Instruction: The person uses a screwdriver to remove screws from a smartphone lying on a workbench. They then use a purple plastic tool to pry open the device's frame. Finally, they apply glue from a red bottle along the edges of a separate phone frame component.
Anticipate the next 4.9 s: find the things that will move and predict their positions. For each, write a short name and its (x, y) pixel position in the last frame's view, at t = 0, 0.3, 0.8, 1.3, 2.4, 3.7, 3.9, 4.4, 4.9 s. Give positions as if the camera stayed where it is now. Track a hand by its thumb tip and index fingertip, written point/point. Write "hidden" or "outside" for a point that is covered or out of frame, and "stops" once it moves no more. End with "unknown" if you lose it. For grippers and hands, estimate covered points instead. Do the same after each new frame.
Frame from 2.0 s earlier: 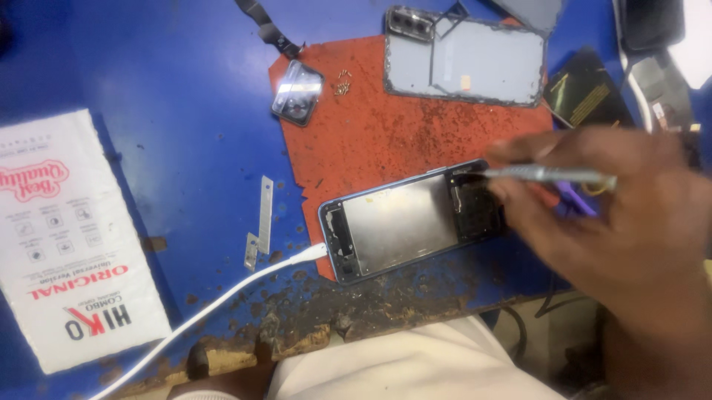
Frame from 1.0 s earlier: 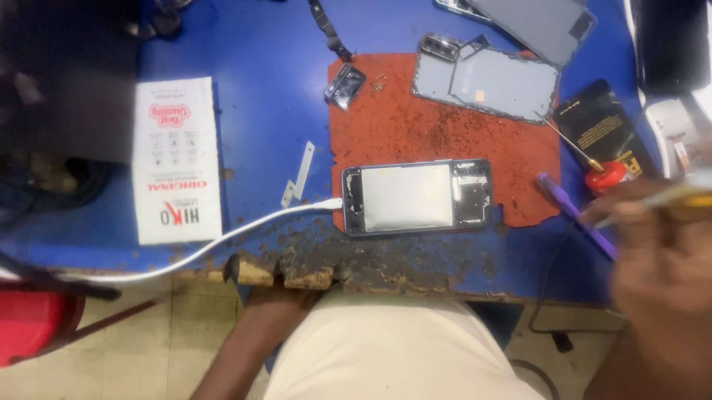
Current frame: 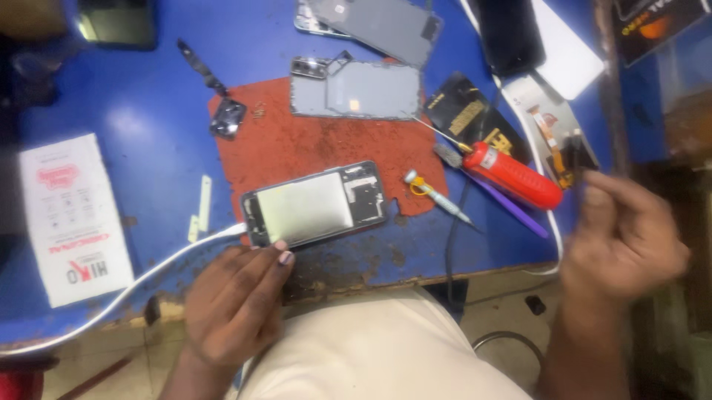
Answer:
flat stepped metal strip: (201, 209) (197, 206) (180, 190) (187, 190) (154, 205) stops
thin dark scraper blade: hidden hidden hidden hidden (262, 191) hidden hidden hidden (263, 219)
left hand: (276, 261)/(289, 247) (217, 239)/(217, 224) (169, 198)/(168, 198) (173, 203)/(164, 199) (284, 254)/(221, 185) (280, 255)/(217, 176) (280, 254)/(217, 176) (280, 255)/(218, 177) (280, 253)/(222, 178)
right hand: (593, 189)/(596, 184) (493, 212)/(499, 206) (409, 203)/(405, 207) (418, 198)/(412, 203) (289, 199)/(269, 186) (283, 211)/(268, 204) (287, 226)/(270, 218) (287, 216)/(270, 210) (287, 223)/(270, 217)

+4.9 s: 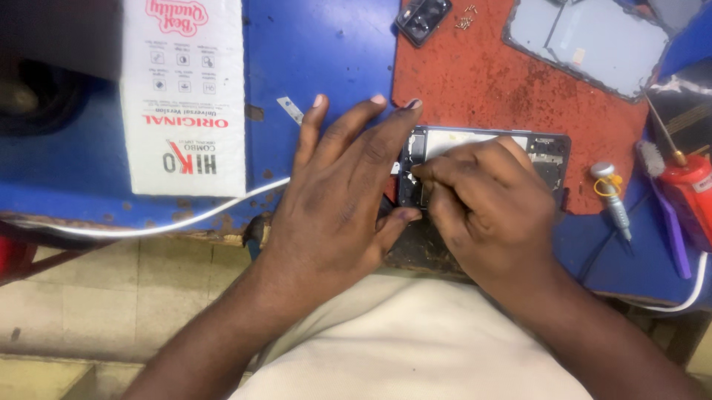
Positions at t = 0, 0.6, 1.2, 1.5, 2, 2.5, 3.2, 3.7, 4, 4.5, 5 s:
thin dark scraper blade: (411, 172) (408, 181) hidden hidden hidden hidden hidden hidden (499, 160) (426, 133) (465, 125)
left hand: (414, 218)/(411, 108) (410, 216)/(413, 113) (409, 216)/(410, 108) (410, 217)/(411, 113) (409, 218)/(413, 112) (403, 217)/(413, 114) (408, 218)/(412, 118) (405, 219)/(411, 126) (410, 222)/(416, 117) (415, 218)/(406, 189) (420, 212)/(407, 187)
right hand: (435, 186)/(428, 174) (436, 193)/(428, 183) (435, 199)/(425, 187) (433, 199)/(426, 186) (434, 199)/(425, 186) (430, 218)/(421, 196) (474, 217)/(439, 199) (567, 213)/(534, 200) (514, 178)/(514, 163) (436, 145)/(438, 127) (467, 144)/(481, 141)

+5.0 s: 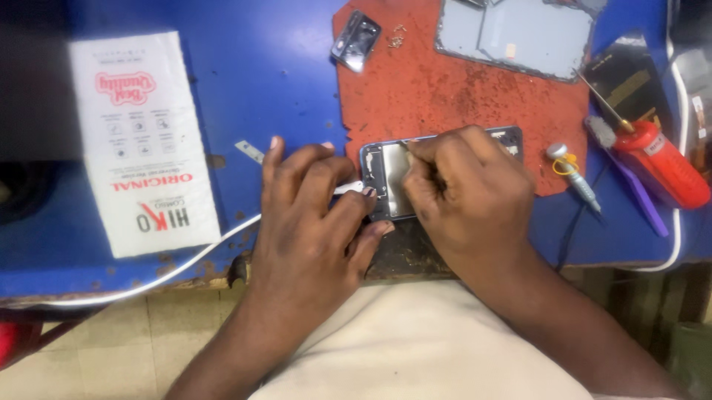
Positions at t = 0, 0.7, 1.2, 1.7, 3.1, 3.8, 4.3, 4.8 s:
thin dark scraper blade: (405, 146) (519, 130) (608, 163) hidden (610, 194) stops
purple plastic brush: (634, 182) (634, 182) (634, 182) (615, 155) (441, 221) (562, 163) (554, 150) (535, 149)
left hand: (384, 229)/(365, 210) (387, 230)/(371, 203) (382, 233)/(367, 205) (375, 230)/(358, 192) (338, 196)/(344, 186) (337, 202)/(350, 194) (332, 201)/(347, 190) (338, 197)/(345, 185)
right hand: (415, 159)/(426, 156) (529, 144)/(535, 149) (617, 172)/(624, 166) (631, 183)/(641, 177) (467, 249)/(477, 240) (556, 169)/(575, 171) (551, 168)/(573, 174) (563, 172)/(582, 168)

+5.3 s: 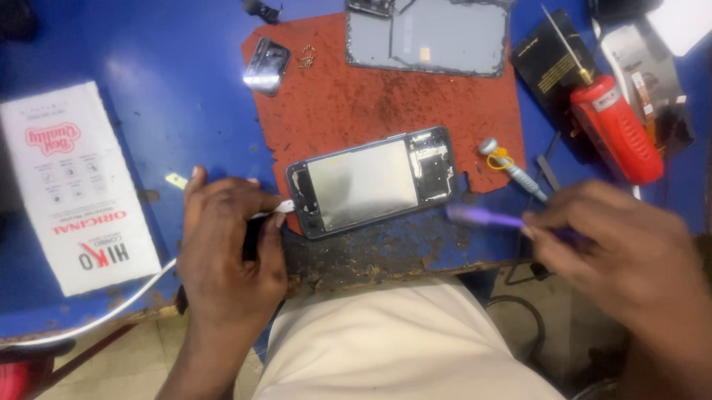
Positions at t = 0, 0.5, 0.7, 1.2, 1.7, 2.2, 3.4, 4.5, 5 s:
purple plastic brush: (512, 222) (437, 224) (447, 207) (467, 183) (535, 129) (516, 129) hidden hidden (485, 95)
gray phone back cover: (427, 37) (427, 37) (427, 37) (427, 37) (427, 37) (421, 34) (402, 47) (423, 54) (395, 63)
black camera lens cover: (369, 7) (369, 7) (369, 7) (369, 7) (369, 7) (354, 2) (357, 28) outside outside
left hand: (273, 213)/(267, 201) (269, 213)/(267, 203) (269, 212)/(268, 205) (269, 213)/(270, 204) (269, 203)/(260, 191) (347, 22)/outside (353, 37)/outside (363, 37)/outside (335, 24)/outside
right hand: (513, 225)/(519, 205) (457, 239)/(469, 228) (461, 226)/(471, 221) (475, 209)/(488, 200) (546, 144)/(560, 128) (525, 150)/(541, 136) (432, 38)/(432, 7) (412, 43)/outside outside

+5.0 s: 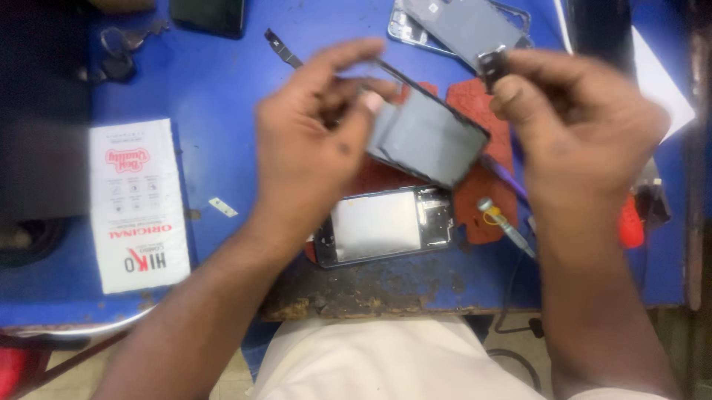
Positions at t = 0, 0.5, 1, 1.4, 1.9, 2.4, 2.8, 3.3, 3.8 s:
gray phone back cover: (417, 128) (367, 67) (371, 72) (371, 75) (371, 74) (380, 86) (424, 99) (353, 92) (345, 100)
black camera lens cover: (493, 69) (534, 83) (432, 188) stops
red glue tool with long metal tip: (631, 222) (631, 222) (631, 222) (631, 222) (631, 222) (631, 222) (631, 222) (612, 175) (586, 116)
left hand: (373, 96)/(378, 38) (293, 35)/(276, 11) (291, 34)/(276, 43) (298, 29)/(285, 51) (299, 39)/(281, 34) (315, 45)/(299, 10) (372, 76)/(371, 17) (367, 77)/(369, 28) (358, 79)/(371, 10)
right hand: (495, 80)/(512, 45) (527, 93)/(539, 78) (442, 190)/(446, 165) (438, 185)/(446, 178) (442, 192)/(440, 181) (457, 181)/(457, 167) (497, 135)/(501, 117) (584, 179)/(617, 145) (542, 124)/(587, 74)

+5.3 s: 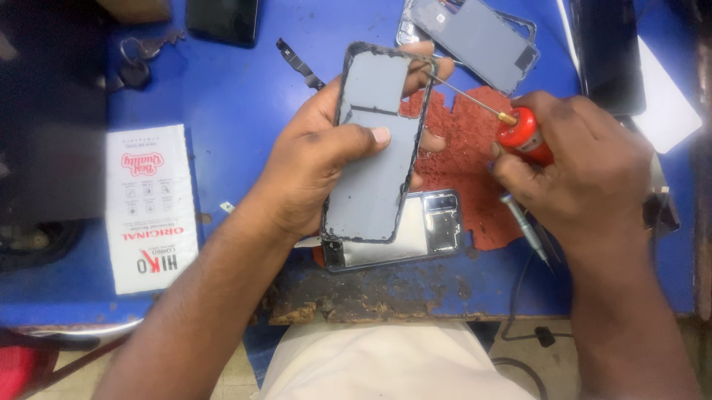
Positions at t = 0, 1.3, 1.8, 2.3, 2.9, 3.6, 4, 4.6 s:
red glue tool with long metal tip: (531, 136) (517, 145) (519, 142) (511, 146) (507, 150) (505, 150) (501, 153) (497, 157)
left hand: (378, 144)/(410, 55) (369, 141)/(404, 46) (372, 140)/(402, 52) (370, 137)/(400, 50) (370, 139)/(397, 48) (371, 133)/(392, 68) (374, 132)/(392, 59) (371, 130)/(390, 55)
right hand: (508, 147)/(527, 107) (493, 154)/(514, 114) (496, 149)/(516, 116) (485, 152)/(506, 119) (488, 155)/(504, 123) (482, 157)/(501, 121) (481, 161)/(495, 124) (477, 162)/(494, 125)

